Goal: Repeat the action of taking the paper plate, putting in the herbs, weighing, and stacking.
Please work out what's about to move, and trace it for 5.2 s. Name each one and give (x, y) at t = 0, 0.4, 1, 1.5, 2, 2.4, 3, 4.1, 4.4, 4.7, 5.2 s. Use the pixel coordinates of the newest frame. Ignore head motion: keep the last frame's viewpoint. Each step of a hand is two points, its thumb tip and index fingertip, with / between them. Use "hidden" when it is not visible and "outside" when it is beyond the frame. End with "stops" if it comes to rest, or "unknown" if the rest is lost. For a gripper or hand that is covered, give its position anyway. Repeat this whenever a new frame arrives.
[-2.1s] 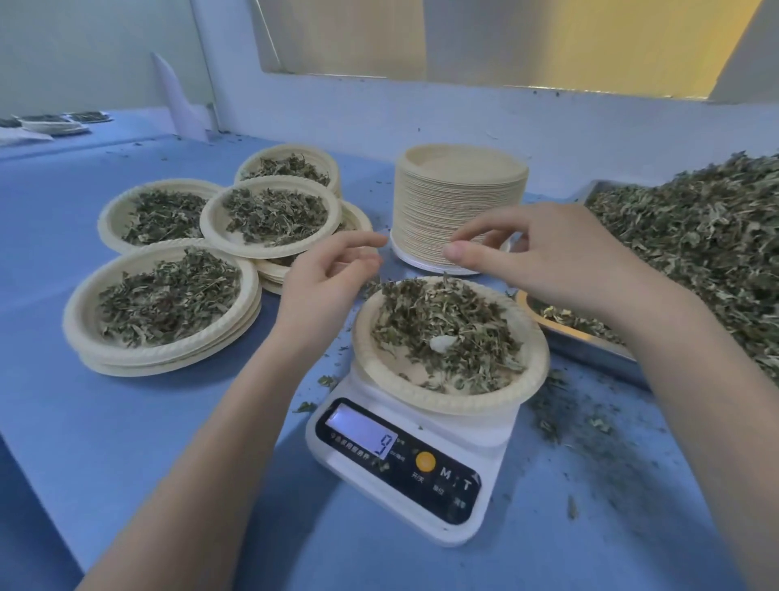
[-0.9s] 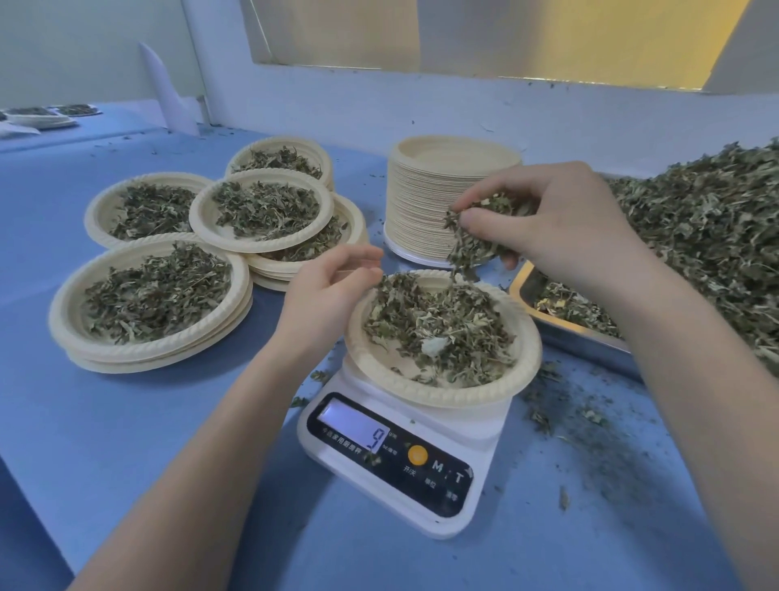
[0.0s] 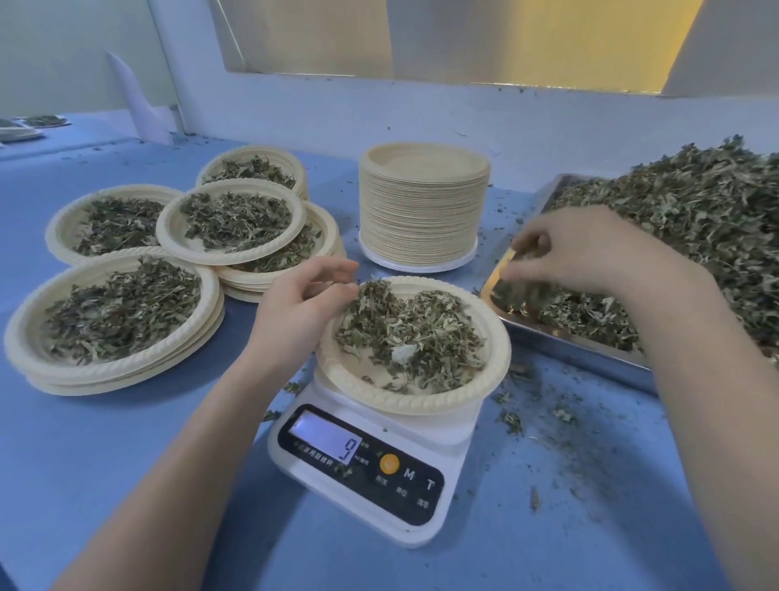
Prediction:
pinch of dried herbs with pale leaf: hidden (409, 347) (418, 291) (453, 239) (465, 229) (517, 227) (483, 224) (477, 244) (468, 248) (464, 251) (463, 255)
right hand: (498, 267)/(507, 252) (413, 261)/(412, 261) (406, 304)/(380, 304) (436, 240)/(424, 232) (456, 223)/(441, 212) (510, 219)/(495, 215) (465, 239)/(459, 218) (460, 261)/(452, 241) (450, 268)/(441, 248) (446, 271)/(437, 252) (449, 275)/(437, 256)

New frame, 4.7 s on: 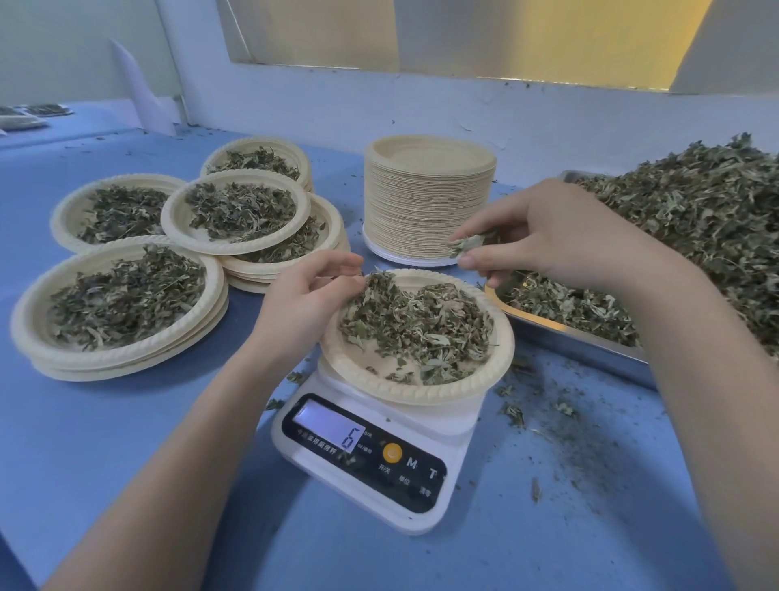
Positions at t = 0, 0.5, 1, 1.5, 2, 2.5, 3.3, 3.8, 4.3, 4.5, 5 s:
beige paper plate: (416, 336) (416, 336) (416, 336) (416, 336) (416, 336) (395, 325) (98, 280) (90, 306) (152, 278) (147, 281) (134, 284)
pinch of dried herbs with pale leaf: (470, 244) (469, 247) (377, 337) hidden hidden hidden hidden hidden hidden hidden hidden
left hand: (358, 278)/(367, 257) (360, 277)/(367, 258) (363, 280)/(368, 258) (361, 280)/(369, 257) (365, 280)/(373, 265) (322, 273)/(348, 252) (10, 278)/(9, 246) outside (74, 267)/(76, 249) (65, 261)/(52, 235) (273, 223)/(291, 195)
right hand: (452, 263)/(443, 244) (454, 267)/(443, 248) (443, 307)/(410, 243) (458, 295)/(440, 262) (501, 417)/(418, 263) (454, 410)/(394, 238) (155, 316)/(149, 207) (135, 355)/(123, 246) (198, 311)/(191, 220) (196, 316)/(190, 220) (282, 267)/(272, 180)

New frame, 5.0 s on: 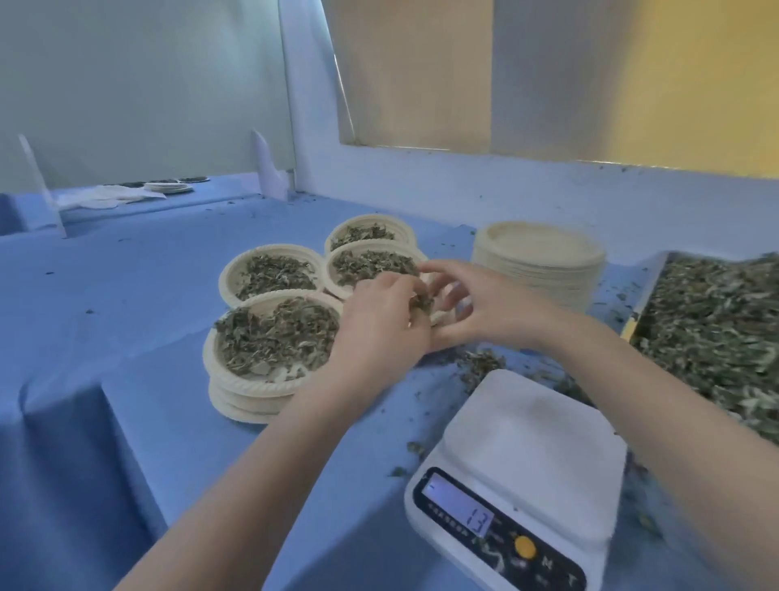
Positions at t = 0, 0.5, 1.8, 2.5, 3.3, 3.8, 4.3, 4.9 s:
beige paper plate: (539, 246) (539, 246) (558, 286) (540, 432) (547, 431) stops
handful of dried herbs: hidden hidden hidden hidden hidden hidden (746, 427) (741, 401)
left hand: (412, 304)/(424, 280) (521, 228)/(511, 208) (472, 290)/(487, 274) (453, 353)/(446, 343) (464, 351)/(471, 331) (756, 372)/(772, 349) (755, 460)/outside (770, 442)/outside
right hand: (416, 344)/(408, 266) (577, 237)/(576, 212) (627, 288)/(607, 237) (573, 358)/(573, 318) (551, 380)/(550, 324) (752, 405)/(738, 335) outside outside/(764, 361)

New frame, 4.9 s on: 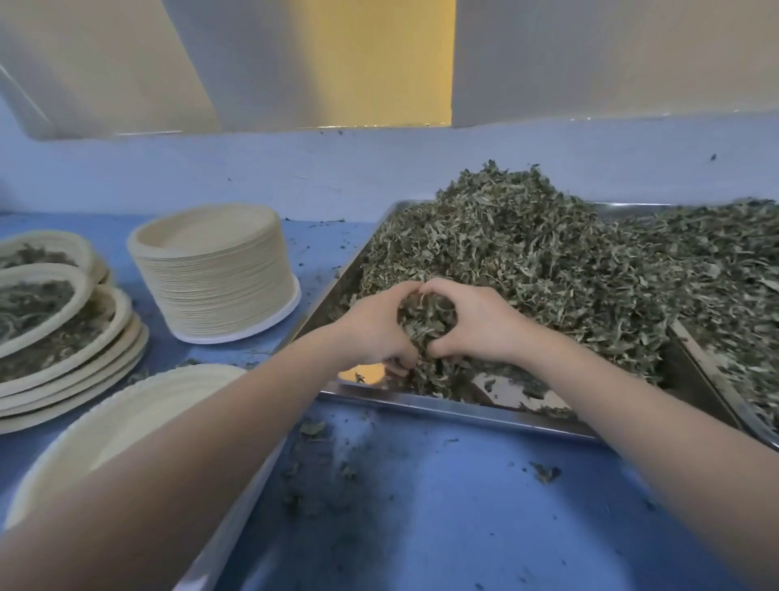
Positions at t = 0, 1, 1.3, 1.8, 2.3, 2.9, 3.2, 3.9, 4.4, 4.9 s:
handful of dried herbs: (426, 324) (170, 422) (168, 449) stops
pinch of dried herbs: hidden hidden hidden hidden hidden (130, 331) (140, 320) (308, 289) hidden hidden
left hand: (412, 361)/(429, 283) (105, 476)/(141, 330) (76, 409)/(102, 329) (49, 388)/(72, 350) (46, 386)/(54, 344) (34, 382)/(39, 339) (49, 363)/(55, 325) (253, 305)/(275, 265) (76, 344)/(123, 305) (8, 390)/(46, 348)
right hand: (424, 353)/(409, 290) (116, 477)/(81, 387) (92, 398)/(95, 345) (102, 402)/(113, 363) (15, 485)/(93, 376) (95, 330)/(112, 322) (101, 315)/(120, 305) (288, 286)/(311, 278) (51, 436)/(103, 379) (93, 398)/(110, 388)

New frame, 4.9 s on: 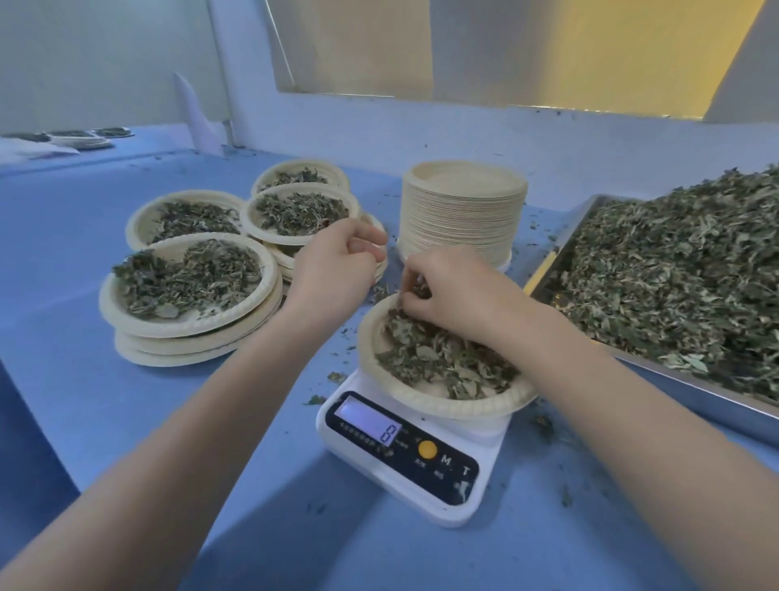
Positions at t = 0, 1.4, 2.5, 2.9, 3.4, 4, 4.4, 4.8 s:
beige paper plate: (448, 356) (448, 356) (438, 322) (224, 252) (212, 286) (204, 286) (183, 281) (183, 281)
handful of dried herbs: (443, 353) (443, 353) (434, 317) (221, 247) (209, 281) (202, 278) (184, 277) (184, 277)
pinch of dried herbs: (417, 290) (525, 242) hidden hidden hidden hidden hidden hidden
left hand: (354, 264)/(386, 240) (446, 248)/(488, 225) (354, 275)/(364, 250) (116, 221)/(137, 188) (119, 249)/(128, 241) (103, 214)/(121, 214) (334, 191)/(342, 158) (452, 168)/(430, 162)
right hand: (396, 289)/(400, 286) (517, 222)/(518, 226) (510, 405)/(450, 260) (263, 313)/(254, 195) (239, 330)/(232, 226) (229, 329)/(224, 219) (324, 254)/(330, 187) (486, 179)/(491, 164)

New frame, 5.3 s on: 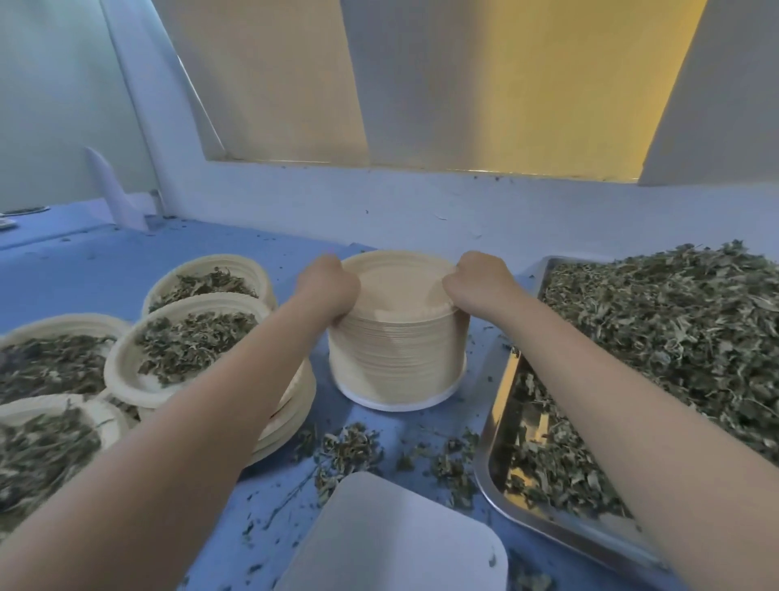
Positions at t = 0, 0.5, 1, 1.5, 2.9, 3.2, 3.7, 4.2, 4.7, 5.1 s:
beige paper plate: (398, 285) (407, 288) (392, 558) (394, 557) (372, 588) stops
left hand: (330, 284)/(334, 285) (312, 293)/(318, 286) (281, 553)/(304, 465) (275, 490)/(277, 446) (268, 526)/(280, 535) (271, 530)/(281, 556) (270, 523)/(294, 493) (244, 481)/(268, 444) (657, 460)/(673, 412) (617, 516)/(567, 398)
right hand: (463, 284)/(466, 275) (490, 276)/(483, 294) (477, 540)/(494, 556) (434, 476)/(436, 439) outside/(362, 522) outside/(361, 516) outside/(325, 554) outside/(326, 496) outside/(618, 416) (727, 548)/(737, 462)

